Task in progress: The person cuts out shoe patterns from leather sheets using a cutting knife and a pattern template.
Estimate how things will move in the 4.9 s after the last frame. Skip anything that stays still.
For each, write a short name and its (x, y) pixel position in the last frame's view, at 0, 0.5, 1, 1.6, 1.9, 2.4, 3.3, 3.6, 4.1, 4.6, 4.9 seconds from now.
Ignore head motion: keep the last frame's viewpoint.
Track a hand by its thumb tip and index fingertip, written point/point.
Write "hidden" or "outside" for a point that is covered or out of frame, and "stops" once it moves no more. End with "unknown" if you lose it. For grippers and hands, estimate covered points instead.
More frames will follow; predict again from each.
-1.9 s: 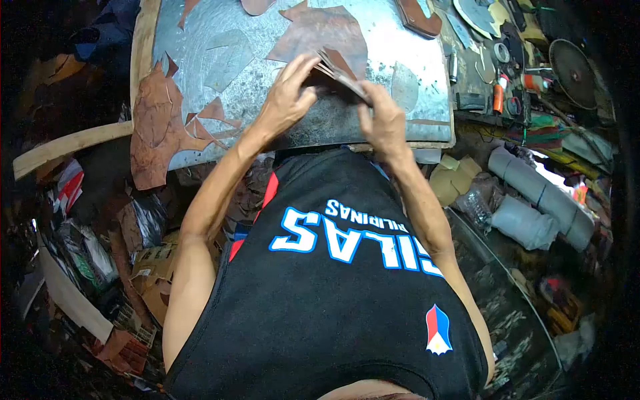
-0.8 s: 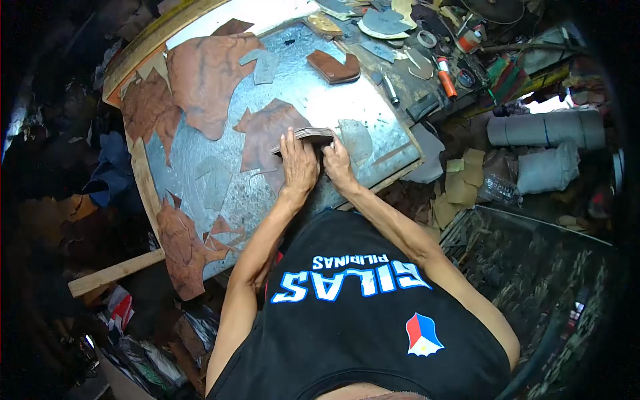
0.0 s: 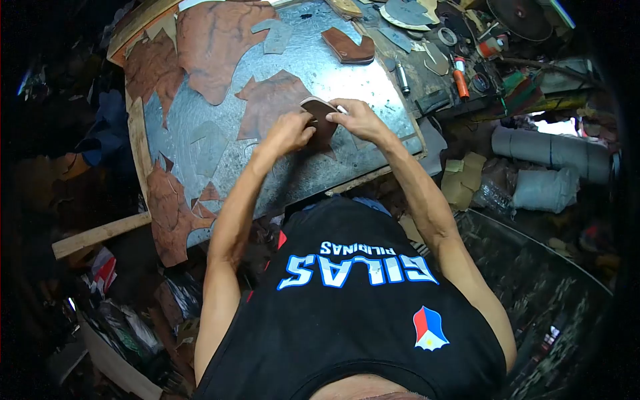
stack of small curved brown leather pieces: (320, 118) (307, 129) (306, 132) (307, 133) (305, 131) (347, 139) (350, 40) (348, 48) stops
white marking pen: (341, 109) (348, 134) (332, 138) (328, 141) (334, 148) (357, 101) (388, 35) (382, 46) (383, 56) (383, 67) (383, 74)
left hand: (311, 130)/(309, 121) (306, 130)/(298, 133) (306, 131)/(299, 129) (306, 131)/(299, 128) (305, 130)/(298, 129) (340, 147)/(336, 139) (331, 19)/(318, 15) (331, 31)/(319, 26) (339, 44)/(316, 40) (336, 50)/(327, 41) (322, 48)/(299, 43)
right hand: (330, 113)/(327, 105) (339, 131)/(335, 138) (331, 138)/(325, 136) (325, 141)/(321, 139) (327, 149)/(325, 148) (360, 120)/(355, 123) (373, 32)/(374, 33) (370, 45)/(371, 46) (371, 43)/(372, 44) (372, 45)/(377, 43) (379, 74)/(378, 64)

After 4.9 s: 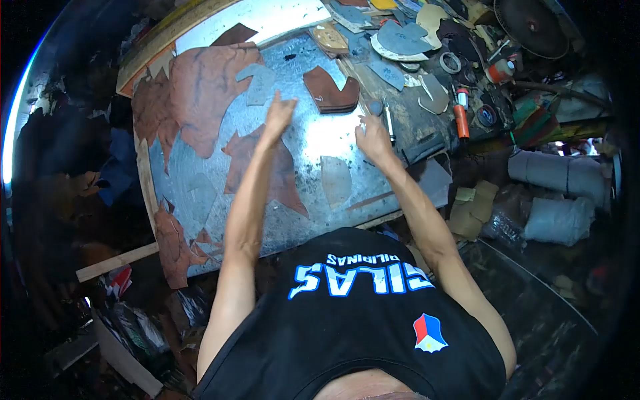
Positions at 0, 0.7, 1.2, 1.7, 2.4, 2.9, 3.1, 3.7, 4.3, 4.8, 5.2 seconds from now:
white marking pen: (363, 125) hidden hidden hidden hidden hidden hidden hidden hidden (236, 225) (264, 220)
thick stack of leather shoe uppers with pale edges: hidden hidden (327, 329) (327, 329) (329, 325) (329, 323) (327, 322) (320, 335) (233, 332) (194, 234) (198, 217)
left hand: (298, 100)/(279, 92) (241, 195)/(251, 185) (279, 283)/(285, 279) (339, 326)/(340, 315) (341, 327)/(337, 315) (333, 324)/(341, 313) (337, 325)/(336, 315) (328, 336)/(329, 327) (248, 348)/(243, 337) (197, 262)/(201, 236) (192, 240)/(203, 220)
right hand: (357, 126)/(358, 113) (331, 184)/(329, 171) (273, 233)/(265, 230) (269, 224)/(264, 217) (266, 210)/(263, 205) (265, 214)/(261, 208) (267, 206)/(265, 198) (265, 222)/(259, 215) (261, 244)/(262, 233) (224, 250)/(215, 211) (214, 231)/(210, 212)

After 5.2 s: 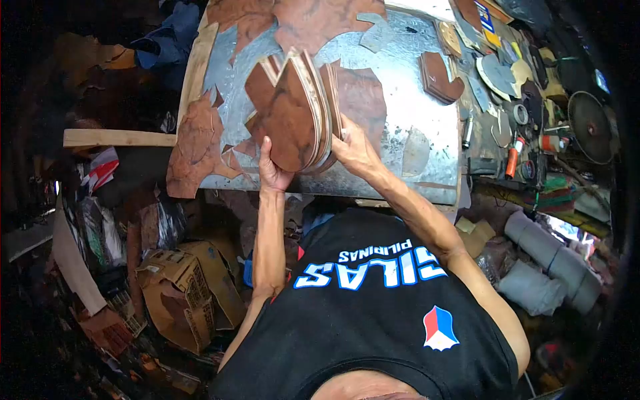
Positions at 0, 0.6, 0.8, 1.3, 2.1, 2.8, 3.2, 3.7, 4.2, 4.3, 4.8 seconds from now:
white marking pen: (379, 147) (388, 160) (384, 172) (443, 157) (410, 133) (413, 132) (412, 133) (409, 133) (410, 133) (414, 133) (409, 133)
thick stack of leather shoe uppers with pale edges: (290, 112) (249, 123) stops
stack of rounded brown leather shoe uppers: (332, 110) (358, 131) (360, 133) (371, 126) stops
left hand: (264, 136)/(280, 122) (231, 133)/(233, 127) (233, 131)/(224, 128) (408, 138)/(405, 119) (396, 139)/(393, 124) (393, 135)/(394, 118) (396, 138)/(395, 118) (392, 134)/(392, 116) (397, 139)/(395, 117) (397, 139)/(395, 116) (392, 136)/(396, 116)
right hand: (322, 131)/(320, 111) (373, 151)/(371, 156) (369, 166)/(367, 181) (461, 146)/(437, 154) (406, 133)/(403, 130) stops

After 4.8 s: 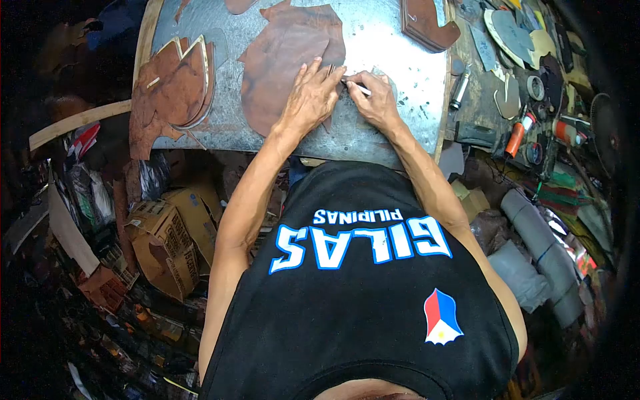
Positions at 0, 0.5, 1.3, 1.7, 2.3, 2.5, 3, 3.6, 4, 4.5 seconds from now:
white marking pen: (358, 87) (381, 73) (362, 82) (356, 82) (375, 76) (378, 74) (364, 88) (357, 84) (251, 100) (219, 90)
stack of rounded brown leather shoe uppers: (281, 85) (281, 85) (281, 85) (284, 86) (285, 84) (287, 79) (292, 86) (297, 77) stops
left hand: (334, 90)/(341, 66) (339, 92)/(339, 65) (341, 98)/(340, 73) (331, 86)/(334, 65) (342, 98)/(346, 75) (337, 89)/(342, 68) (267, 69)/(252, 45) (232, 93)/(220, 72) (173, 86)/(154, 75) (166, 88)/(152, 79)
right hand: (351, 86)/(351, 83) (373, 72)/(367, 62) (353, 83)/(350, 80) (349, 86)/(349, 81) (370, 74)/(362, 75) (378, 69)/(368, 74) (358, 91)/(356, 79) (352, 91)/(360, 70) (242, 103)/(244, 89) (208, 68)/(210, 76)

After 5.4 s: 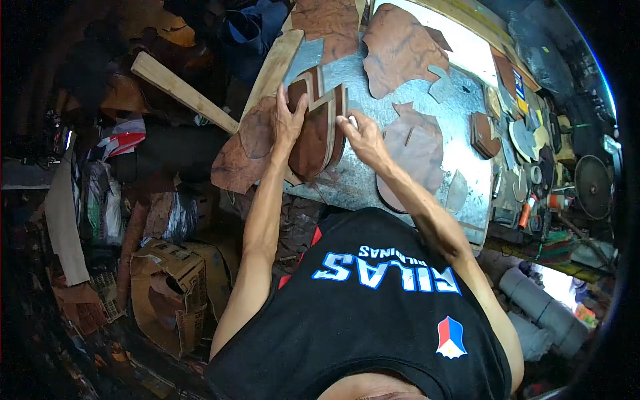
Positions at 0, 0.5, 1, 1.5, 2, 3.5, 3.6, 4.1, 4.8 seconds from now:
white marking pen: (353, 122) (318, 124) (322, 121) (318, 118) (377, 83) (315, 151) (318, 151) (329, 144) (315, 153)
thick stack of leather shoe uppers with pale edges: (315, 128) (288, 135) (289, 134) (290, 133) (297, 129) (294, 131) stops
large grey pattern template: hidden hidden hidden (318, 97) (349, 78) (346, 97) stops
left hand: (306, 96)/(287, 85) (283, 76)/(286, 79) (273, 77)/(278, 81) (276, 78)/(281, 73) (274, 80)/(277, 77) (277, 77)/(277, 82) stops
right hand: (340, 118)/(343, 119) (297, 131)/(298, 116) (305, 121)/(300, 117) (309, 119)/(305, 102) (351, 87)/(355, 82) (314, 154)/(319, 117) (311, 153)/(317, 120) (315, 144)/(311, 128) (320, 151)/(316, 125)

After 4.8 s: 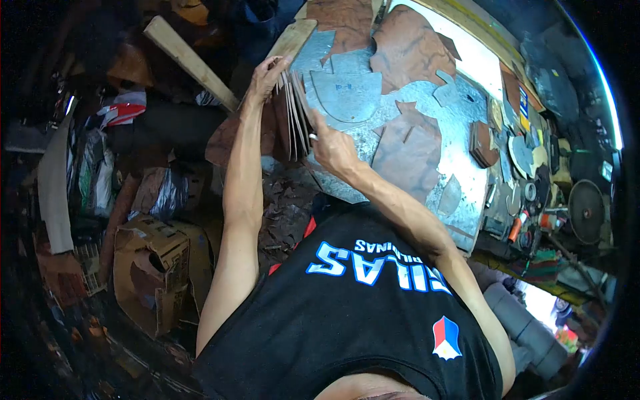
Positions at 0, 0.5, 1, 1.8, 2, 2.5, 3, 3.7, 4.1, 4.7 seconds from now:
white marking pen: (313, 137) (430, 141) (411, 177) (438, 182) (442, 182) (452, 182) (438, 176) stops
thick stack of leather shoe uppers with pale edges: (290, 116) (314, 116) stops
stack of rounded brown leather shoe uppers: hidden (404, 111) (399, 127) (427, 147) (410, 168) stops
left hand: (288, 58)/(289, 63) (325, 63)/(309, 67) (320, 96)/(351, 100) (396, 145)/(394, 132) (382, 155)/(378, 146) (385, 159)/(379, 137) (427, 184)/(422, 169) (426, 178)/(431, 161) stops
right hand: (319, 136)/(318, 109) (421, 134)/(427, 116) (401, 165)/(405, 151) (433, 180)/(432, 174) (440, 183)/(430, 187) (447, 178)/(444, 174) (435, 174)/(431, 172) stops

